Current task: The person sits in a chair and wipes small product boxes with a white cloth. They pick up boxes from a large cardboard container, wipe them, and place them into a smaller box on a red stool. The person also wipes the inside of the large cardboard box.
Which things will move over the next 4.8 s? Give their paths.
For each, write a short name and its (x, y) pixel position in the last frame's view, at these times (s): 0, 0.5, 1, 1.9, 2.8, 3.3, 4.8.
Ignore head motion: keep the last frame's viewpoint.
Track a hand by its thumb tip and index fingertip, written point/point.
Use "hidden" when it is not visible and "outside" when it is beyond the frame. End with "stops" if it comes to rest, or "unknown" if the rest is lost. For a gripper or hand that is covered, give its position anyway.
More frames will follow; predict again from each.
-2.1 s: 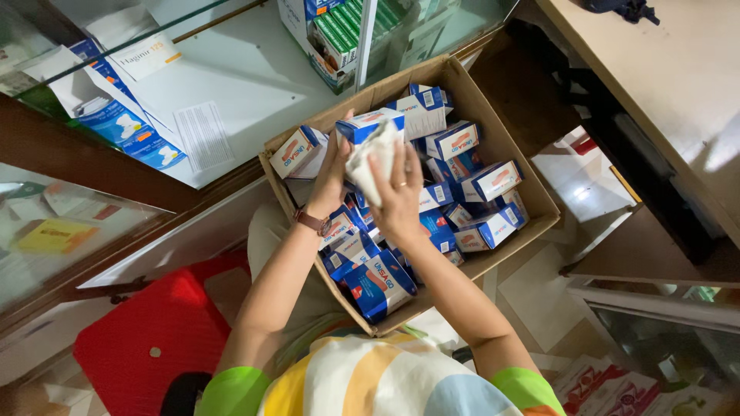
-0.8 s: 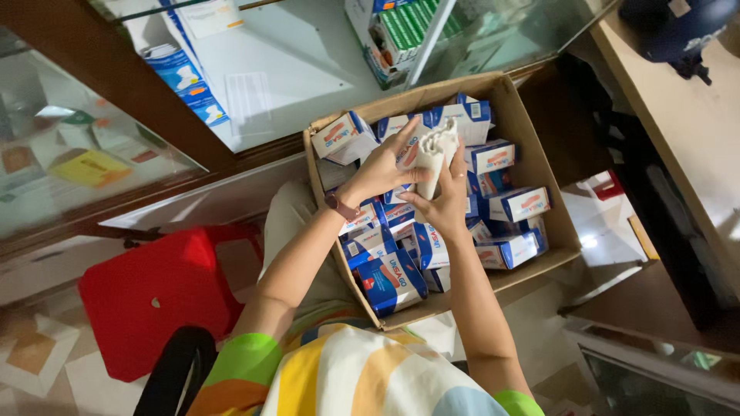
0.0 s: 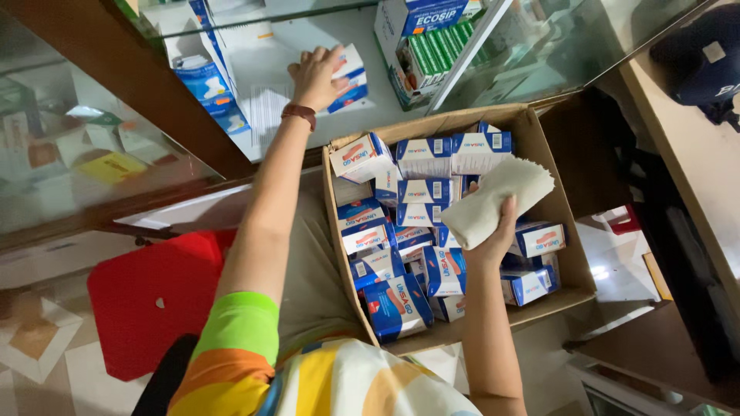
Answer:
white cloth: (497, 201) (492, 200) (481, 194) (484, 190) (473, 192) (445, 192) (417, 199)
blue and white bandage box: (361, 157) (361, 157) (375, 161) (450, 181) (451, 177) hidden (451, 175)
left hand: (345, 85)/(342, 50) (356, 89)/(347, 62) (364, 174)/(375, 139) (422, 166)/(443, 163) (447, 218)/(455, 158) (438, 206)/(451, 168) (400, 157)/(449, 149)
right hand: (514, 202)/(497, 182) (521, 202)/(493, 174) (507, 195)/(483, 170) (468, 198)/(493, 178) (450, 202)/(485, 174) (444, 221)/(453, 193) (402, 228)/(413, 200)

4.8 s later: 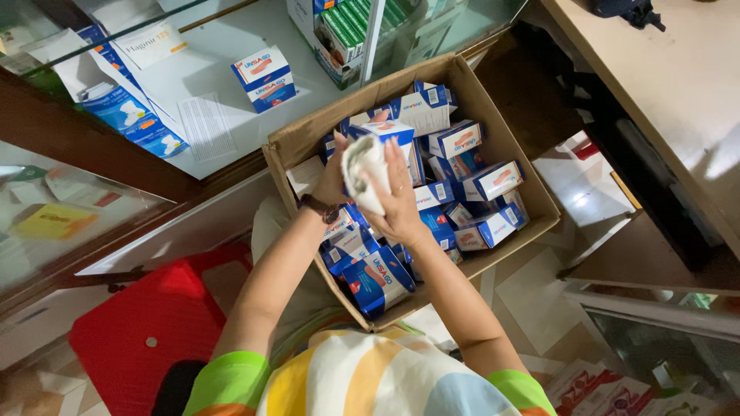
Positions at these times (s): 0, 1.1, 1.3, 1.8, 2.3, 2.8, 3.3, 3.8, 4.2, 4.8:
white cloth: (364, 171) (433, 155) (432, 152) (440, 150) (442, 149) (440, 149) (475, 148) (482, 152) (457, 134) (472, 140)
blue and white bandage box: (387, 139) (389, 150) (353, 118) (269, 84) (280, 91) (288, 70) stops
blue and white bandage box: (383, 160) (383, 160) (383, 160) (383, 160) (383, 160) (383, 160) (383, 160) (383, 160) (393, 156) (401, 145)
left hand: (335, 133)/(384, 116) (372, 150)/(366, 116) (331, 120)/(322, 88) (260, 106)/(235, 74) (290, 118)/(238, 87) (293, 99)/(255, 70) (293, 73)/(283, 43) (397, 172)/(393, 132) (398, 176)/(391, 137) (398, 166)/(384, 140)
right hand: (358, 203)/(359, 172) (414, 165)/(423, 149) (415, 165)/(426, 141) (420, 160)/(434, 136) (422, 158)/(437, 133) (422, 157)/(437, 133) (488, 143)/(465, 127) (504, 147)/(481, 130) (465, 126)/(450, 122) (482, 139)/(467, 128)

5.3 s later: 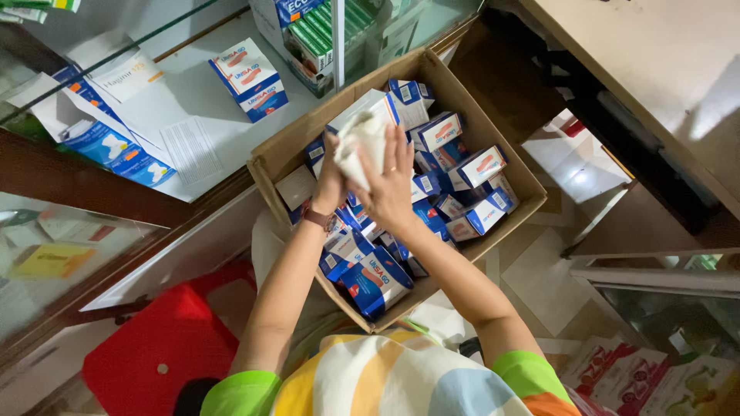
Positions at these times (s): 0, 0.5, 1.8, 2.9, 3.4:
white cloth: (361, 146) (414, 137) (385, 152) (395, 147) (392, 148)
blue and white bandage box: (363, 116) (371, 143) (353, 165) (357, 141) (350, 139)
left hand: (326, 139)/(355, 121) (355, 154)/(354, 126) (320, 143)/(363, 116) (332, 130)/(366, 128) (310, 127)/(364, 127)
right hand: (349, 179)/(356, 144) (408, 154)/(410, 136) (377, 174)/(378, 142) (390, 179)/(400, 137) (381, 172)/(380, 151)

